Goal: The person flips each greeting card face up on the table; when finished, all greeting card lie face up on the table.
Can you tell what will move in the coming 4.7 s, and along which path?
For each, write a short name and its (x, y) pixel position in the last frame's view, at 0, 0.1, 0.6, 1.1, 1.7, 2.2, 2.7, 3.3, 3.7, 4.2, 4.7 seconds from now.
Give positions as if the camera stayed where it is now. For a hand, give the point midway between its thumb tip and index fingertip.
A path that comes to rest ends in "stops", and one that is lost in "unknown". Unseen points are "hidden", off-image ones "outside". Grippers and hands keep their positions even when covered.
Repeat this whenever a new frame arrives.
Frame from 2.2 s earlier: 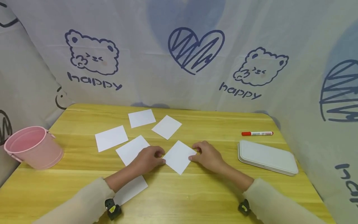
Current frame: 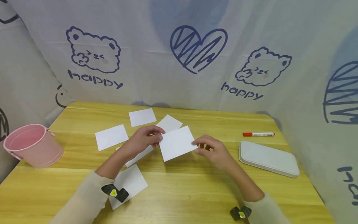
white greeting card with red calligraphy: (177, 143) (178, 143) (187, 141) (188, 151) (203, 141) (207, 136) stops
left hand: (163, 134) (164, 135) (170, 136) (174, 138) (188, 130) (193, 126) (190, 123) (159, 122) (154, 125) stops
right hand: (191, 146) (192, 145) (200, 136) (199, 137) (211, 130) (213, 127) (211, 124) (187, 121) (179, 121) stops

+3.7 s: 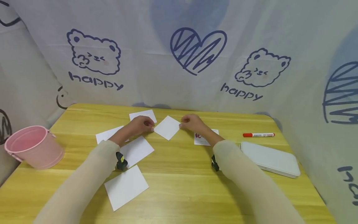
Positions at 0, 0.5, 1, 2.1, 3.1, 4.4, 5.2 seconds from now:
white birthday greeting card: (167, 128) (168, 128) (168, 126) (183, 136) (194, 136) (213, 164) (211, 159)
left hand: (154, 126) (155, 128) (155, 125) (167, 131) (177, 135) (195, 151) (194, 147)
right hand: (179, 122) (177, 124) (177, 122) (195, 135) (206, 130) (218, 149) (216, 148)

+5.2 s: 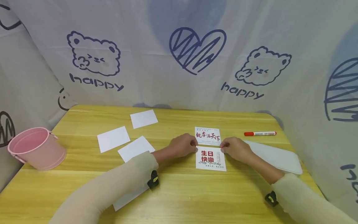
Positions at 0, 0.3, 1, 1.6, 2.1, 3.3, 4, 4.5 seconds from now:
left hand: (195, 147) (193, 145) (143, 121) (133, 116) (134, 116) stops
right hand: (217, 148) (217, 146) (177, 124) (159, 116) (157, 117) stops

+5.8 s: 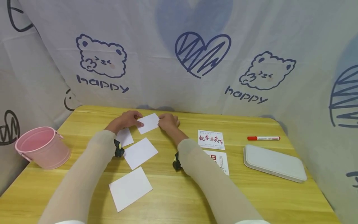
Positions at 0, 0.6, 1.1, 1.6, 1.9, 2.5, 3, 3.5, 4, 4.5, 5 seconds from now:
white greeting card with red calligraphy: (149, 123) (149, 124) (149, 121) (158, 124) (169, 139) (179, 143) (189, 134) (186, 133) (185, 145) (185, 142) (183, 139)
left hand: (144, 120) (144, 121) (146, 117) (153, 119) (163, 132) (171, 134) (174, 140) (170, 136) (171, 133) (170, 130) (170, 128)
right hand: (159, 119) (158, 120) (160, 117) (168, 121) (180, 140) (191, 145) (200, 133) (198, 132) (196, 135) (197, 132) (192, 129)

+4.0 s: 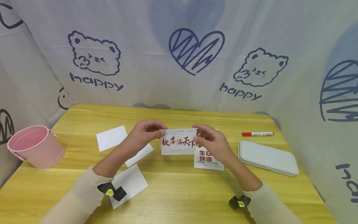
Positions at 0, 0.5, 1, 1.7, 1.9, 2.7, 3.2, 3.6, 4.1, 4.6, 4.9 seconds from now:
white greeting card with red calligraphy: (179, 141) (180, 140) (178, 137) (178, 133) stops
white greeting card with red calligraphy: (139, 156) (139, 156) (139, 156) (139, 156) (139, 156) (139, 156) (129, 152) (127, 154) (129, 150) (129, 150) (126, 145)
left hand: (165, 130) (165, 127) (166, 126) (167, 125) (167, 125) (128, 140) (123, 151) (124, 152) (124, 149) (121, 147) (120, 139)
right hand: (191, 132) (191, 129) (188, 126) (187, 126) (187, 127) (150, 133) (142, 137) (142, 138) (142, 137) (142, 137) (142, 129)

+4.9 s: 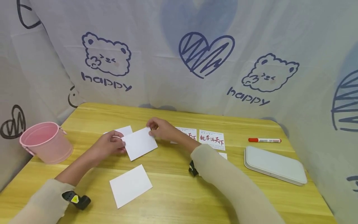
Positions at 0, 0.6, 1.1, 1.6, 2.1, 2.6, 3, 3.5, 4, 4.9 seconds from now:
white greeting card with red calligraphy: (140, 143) (171, 148) (181, 147) (183, 151) (185, 155) (193, 150) (194, 147) (189, 157) (185, 161) (184, 158)
left hand: (127, 139) (154, 139) (164, 139) (166, 142) (170, 145) (176, 151) (176, 153) (172, 146) (170, 148) (173, 145)
right hand: (149, 129) (183, 140) (195, 155) (196, 157) (198, 157) (203, 150) (205, 146) (200, 144) (195, 148) (193, 148)

